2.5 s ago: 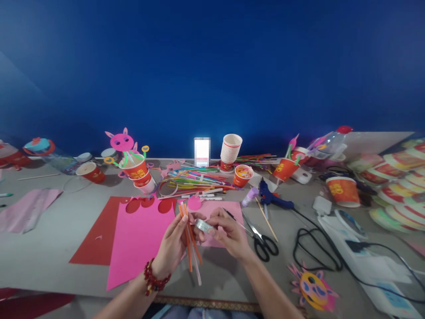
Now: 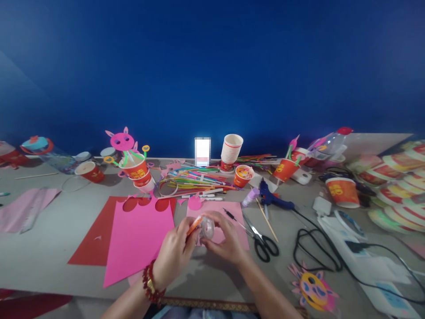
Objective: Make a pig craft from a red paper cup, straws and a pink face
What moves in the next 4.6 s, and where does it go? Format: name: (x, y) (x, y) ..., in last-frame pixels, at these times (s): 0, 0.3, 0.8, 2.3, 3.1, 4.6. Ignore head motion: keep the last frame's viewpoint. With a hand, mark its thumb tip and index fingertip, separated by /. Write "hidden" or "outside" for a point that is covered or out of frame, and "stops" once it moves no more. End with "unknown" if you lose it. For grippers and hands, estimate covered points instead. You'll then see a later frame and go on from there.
bundle of orange and white straws: (190, 232) (195, 237) (191, 227) (193, 225) (192, 248) (195, 250)
left hand: (197, 230)/(199, 227) (198, 235)/(202, 233) (198, 226)/(201, 223) (200, 222)/(202, 220) (202, 233)/(202, 231) (204, 230)/(202, 236)
right hand: (203, 238)/(204, 216) (206, 229)/(207, 212) (204, 236)/(207, 216) (200, 242)/(204, 216) (203, 245)/(208, 221) (207, 244)/(213, 219)

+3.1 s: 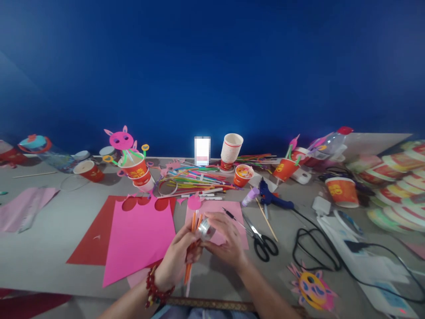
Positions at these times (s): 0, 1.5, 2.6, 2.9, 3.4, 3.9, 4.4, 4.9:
bundle of orange and white straws: (191, 248) (194, 249) (192, 251) (193, 251) (193, 254) (187, 234) (188, 235) (185, 230)
roll of clear tape: (205, 229) (209, 229) (206, 232) (206, 232) (205, 231) (209, 229) (214, 223) (212, 226)
left hand: (202, 233)/(202, 231) (204, 229)/(201, 236) (199, 236)/(199, 237) (202, 237)/(197, 238) (203, 238)/(199, 238) (195, 230)/(198, 231) (199, 232)/(198, 239) (198, 221)/(196, 226)
right hand: (202, 245)/(207, 221) (206, 244)/(212, 219) (202, 248)/(207, 223) (203, 248)/(207, 224) (203, 246)/(208, 222) (205, 248)/(210, 219) (208, 237)/(215, 211) (208, 242)/(214, 213)

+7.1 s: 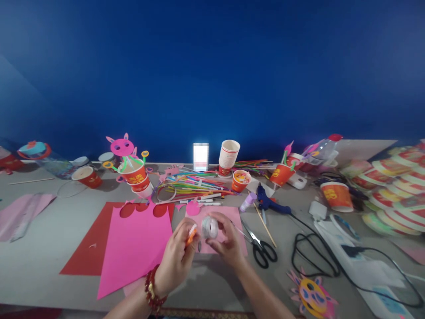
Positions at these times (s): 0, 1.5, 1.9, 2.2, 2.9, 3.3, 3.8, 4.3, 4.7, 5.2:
bundle of orange and white straws: (189, 238) (184, 240) (191, 240) (195, 244) (203, 262) (201, 268) (200, 266) (200, 262) (200, 263) (195, 260)
roll of clear tape: (210, 228) (225, 229) (229, 225) (224, 226) (226, 228) (221, 228) (219, 230) (219, 227) (219, 229) (226, 230)
left hand: (195, 234)/(198, 240) (200, 219)/(198, 224) (198, 218)/(203, 224) (202, 219)/(205, 229) (213, 240)/(217, 250) (213, 241)/(219, 250) (213, 240)/(216, 252) (213, 238)/(212, 252) (213, 238)/(214, 251) (208, 228)/(209, 237)
right hand: (208, 245)/(209, 217) (212, 225)/(213, 232) (226, 226)/(223, 230) (223, 224)/(221, 229) (216, 221)/(216, 222) (212, 226)/(213, 225) (209, 229)/(210, 228) (212, 225)/(212, 225) (209, 227)/(210, 227) (217, 228)/(215, 231)

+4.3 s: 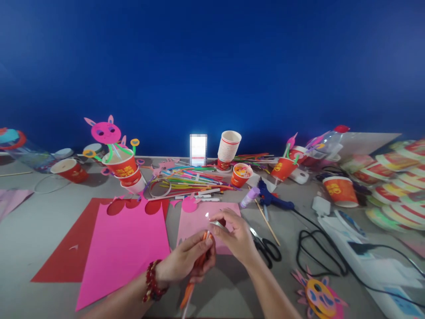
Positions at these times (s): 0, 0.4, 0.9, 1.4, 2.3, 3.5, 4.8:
bundle of orange and white straws: (198, 266) (198, 267) (192, 264) (192, 260) (192, 266) (192, 261) (193, 256)
roll of clear tape: (220, 225) (219, 227) (228, 228) (225, 231) (223, 229) (221, 240) (220, 234)
left hand: (213, 237)/(212, 253) (213, 238)/(213, 252) (207, 226)/(207, 237) (207, 227)/(205, 238) (214, 236)/(210, 247) (208, 232)/(203, 213) (208, 227)/(207, 239)
right hand: (211, 223)/(211, 223) (208, 226)/(209, 225) (217, 226)/(215, 230) (215, 229)/(213, 237) (212, 226)/(216, 230) (214, 234)/(216, 244) (216, 225)/(217, 233)

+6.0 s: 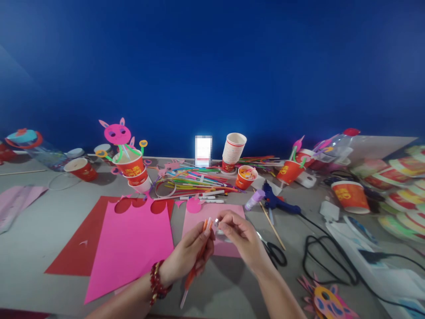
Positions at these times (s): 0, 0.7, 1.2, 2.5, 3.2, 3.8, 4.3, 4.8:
right hand: (221, 223)/(222, 233) (222, 222)/(222, 232) (215, 231)/(217, 241) (214, 227)/(219, 237) (213, 228)/(219, 238) (214, 227)/(220, 237) (213, 227)/(216, 234) (212, 229)/(212, 232)

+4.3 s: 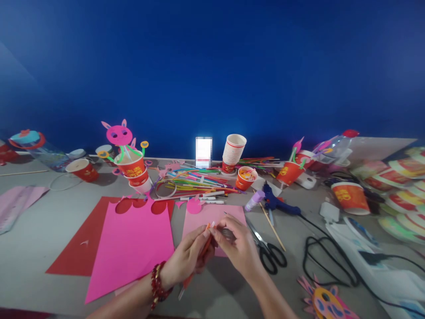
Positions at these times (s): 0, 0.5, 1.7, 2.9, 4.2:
bundle of orange and white straws: (198, 257) (198, 255) (198, 255) (195, 245) (202, 245)
roll of clear tape: (227, 235) (226, 234) (225, 237) (221, 231) (217, 232)
left hand: (209, 229)/(212, 243) (206, 226)/(212, 244) (207, 230)/(214, 255) (205, 223)/(208, 233) (206, 238)/(206, 244)
right hand: (213, 227)/(216, 235) (212, 229)/(212, 232) (214, 240)/(206, 226) (216, 231)/(213, 226) (214, 236)/(214, 229)

